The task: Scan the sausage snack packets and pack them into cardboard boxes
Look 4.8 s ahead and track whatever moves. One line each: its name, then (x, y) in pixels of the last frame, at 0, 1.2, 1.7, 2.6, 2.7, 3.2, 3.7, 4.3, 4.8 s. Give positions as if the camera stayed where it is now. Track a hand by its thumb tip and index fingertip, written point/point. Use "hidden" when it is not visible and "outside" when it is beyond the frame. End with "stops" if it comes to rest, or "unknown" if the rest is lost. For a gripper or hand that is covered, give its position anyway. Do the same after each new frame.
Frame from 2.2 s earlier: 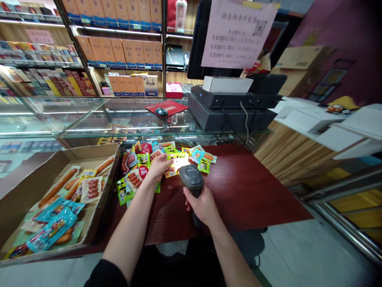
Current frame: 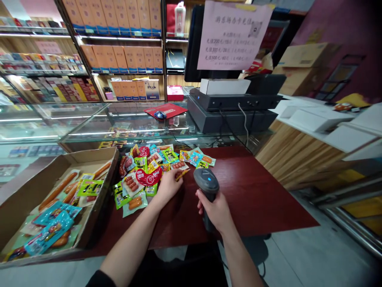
gray handheld barcode scanner: (207, 187) (188, 184) (194, 186) (180, 188) (189, 187) (232, 184) (239, 185) (181, 196) (166, 201)
small yellow snack packet: (180, 174) (177, 166) (170, 164) hidden hidden hidden hidden hidden hidden
blue snack packet: (195, 158) (195, 158) (195, 158) (195, 158) (195, 158) (195, 158) (195, 161) (160, 171) (150, 170)
left hand: (181, 178)/(184, 173) (180, 173)/(179, 167) (174, 169)/(170, 164) (116, 171)/(111, 165) (141, 168)/(137, 162) (195, 155)/(195, 153) (194, 165)/(193, 156) (164, 170)/(158, 169) (155, 171)/(148, 168)
right hand: (196, 189)/(200, 194) (179, 191)/(185, 193) (182, 192)/(187, 196) (167, 197)/(174, 198) (177, 195)/(183, 197) (221, 186)/(222, 192) (229, 186)/(228, 193) (172, 204)/(177, 205) (158, 212)/(162, 209)

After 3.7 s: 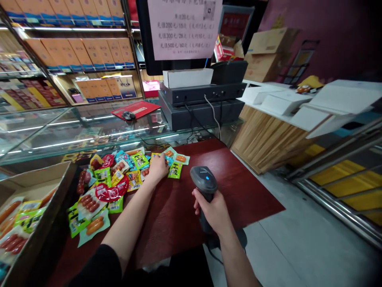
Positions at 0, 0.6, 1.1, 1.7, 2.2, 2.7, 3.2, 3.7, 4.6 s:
gray handheld barcode scanner: (204, 184) (138, 211) (120, 221) (118, 223) (92, 225) (121, 212) (192, 193) (209, 190) (146, 207)
blue snack packet: (168, 161) (118, 183) (102, 186) (103, 185) outside hidden hidden hidden hidden
lime green snack packet: (175, 170) (175, 170) (175, 170) (175, 170) (175, 170) (175, 170) (175, 170) (176, 170) (128, 180)
left hand: (167, 166)/(165, 156) (120, 182)/(117, 181) (104, 187)/(101, 183) (102, 185)/(99, 183) outside (38, 197)/(46, 191) (165, 164)/(159, 162) (180, 169)/(176, 162) (127, 178)/(117, 178)
right hand: (193, 189)/(195, 194) (125, 225)/(135, 222) (108, 237)/(117, 230) (102, 243)/(116, 232) (72, 250)/(93, 238) (103, 233)/(119, 224) (181, 201)/(185, 203) (199, 195)/(200, 196) (133, 220)/(144, 217)

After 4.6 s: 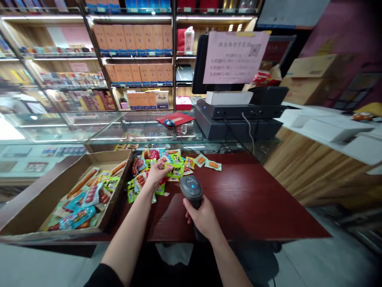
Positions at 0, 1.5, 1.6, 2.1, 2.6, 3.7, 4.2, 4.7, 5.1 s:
gray handheld barcode scanner: (192, 192) (164, 191) (158, 190) (164, 189) (218, 186) (215, 188) (176, 197) (180, 153) (177, 155)
lime green snack packet: (175, 171) (125, 167) (107, 169) hidden hidden hidden hidden hidden hidden
lime green snack packet: hidden hidden hidden hidden hidden (191, 167) (159, 174) (165, 141) (164, 140)
left hand: (175, 168)/(165, 168) (128, 166)/(122, 166) (107, 166)/(102, 167) (117, 164)/(112, 164) (196, 160)/(189, 157) (195, 170)/(195, 169) (162, 175)/(155, 173) (166, 140)/(162, 142) (164, 138)/(159, 140)
right hand: (183, 199)/(188, 200) (153, 200)/(160, 199) (147, 201)/(154, 199) (154, 198)/(161, 198) (208, 189)/(211, 194) (206, 193)/(209, 196) (168, 204)/(173, 203) (177, 160)/(178, 157) (173, 163)/(172, 159)

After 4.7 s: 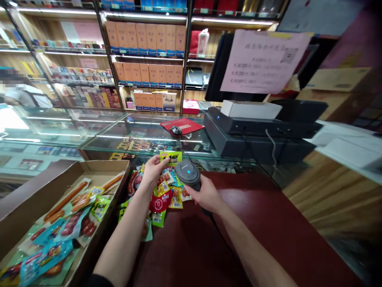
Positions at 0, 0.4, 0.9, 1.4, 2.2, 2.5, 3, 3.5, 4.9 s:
gray handheld barcode scanner: (189, 176) (184, 177) (185, 176) (183, 180) (200, 171) (222, 161) (222, 163) (202, 170) (193, 176)
lime green snack packet: (171, 157) (170, 156) (170, 155) (157, 158) hidden hidden hidden hidden hidden
lime green snack packet: hidden hidden hidden hidden (182, 174) (182, 174) (183, 172) (176, 155) (173, 157)
left hand: (172, 157)/(167, 157) (169, 155)/(164, 155) (170, 155)/(163, 156) (157, 159)/(149, 158) (151, 168)/(145, 168) (184, 170)/(186, 164) (180, 176)/(182, 167) (176, 155)/(170, 154) (173, 157)/(168, 156)
right hand: (184, 186)/(185, 181) (178, 187)/(177, 181) (180, 186)/(180, 181) (176, 192)/(177, 188) (189, 181)/(194, 183) (212, 171)/(216, 173) (215, 172)/(218, 173) (198, 181)/(199, 178) (187, 186)/(190, 186)

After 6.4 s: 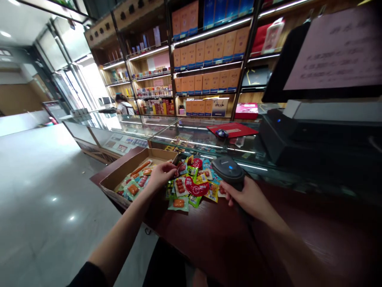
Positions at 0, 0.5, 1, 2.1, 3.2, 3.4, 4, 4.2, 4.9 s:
gray handheld barcode scanner: (229, 173) (226, 174) (217, 179) (215, 181) (211, 183) (216, 180) (230, 174) (228, 175) (221, 179)
lime green snack packet: (192, 171) (196, 171) (197, 159) (198, 161) hidden hidden hidden hidden hidden
long yellow sausage packet: hidden hidden hidden hidden hidden hidden hidden (199, 177) (194, 165)
left hand: (178, 170)/(175, 169) (197, 179)/(191, 170) (196, 162)/(193, 157) (196, 163)/(190, 158) (133, 157)/(132, 157) (150, 158)/(149, 158) (197, 180)/(200, 177) (195, 184)/(199, 178) (201, 164)/(195, 158)
right hand: (219, 183)/(224, 184) (218, 184)/(222, 183) (211, 189)/(214, 188) (209, 190)/(212, 190) (204, 192)/(209, 193) (208, 189)/(213, 189) (221, 184)/(225, 185) (220, 185)/(224, 184) (214, 189)/(218, 190)

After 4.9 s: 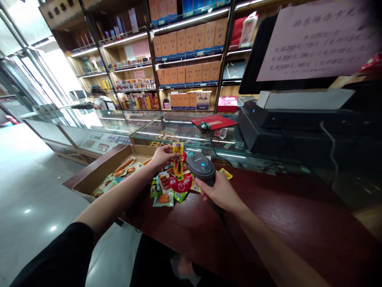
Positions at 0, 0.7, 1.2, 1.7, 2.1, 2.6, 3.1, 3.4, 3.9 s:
gray handheld barcode scanner: (202, 170) (209, 167) (208, 166) (201, 170) (197, 171) (210, 165) (220, 159) (221, 159) (213, 162)
long yellow sausage packet: (178, 159) (187, 160) (186, 160) (148, 156) (113, 169) (111, 177) stops
small yellow snack packet: hidden hidden hidden hidden hidden hidden hidden (191, 167) (186, 156)
left hand: (183, 157)/(178, 151) (192, 157)/(186, 152) (191, 159)/(187, 153) (147, 150)/(144, 148) (110, 142)/(107, 141) (166, 154)/(162, 152) (197, 170)/(194, 164) (193, 173)/(192, 169) (190, 155)/(186, 151)
right hand: (195, 180)/(199, 180) (200, 178)/(205, 179) (199, 179)/(204, 179) (192, 181)/(199, 182) (189, 181)/(197, 185) (199, 173)/(207, 175) (210, 169)/(215, 170) (211, 169)/(217, 171) (206, 173)/(211, 174)

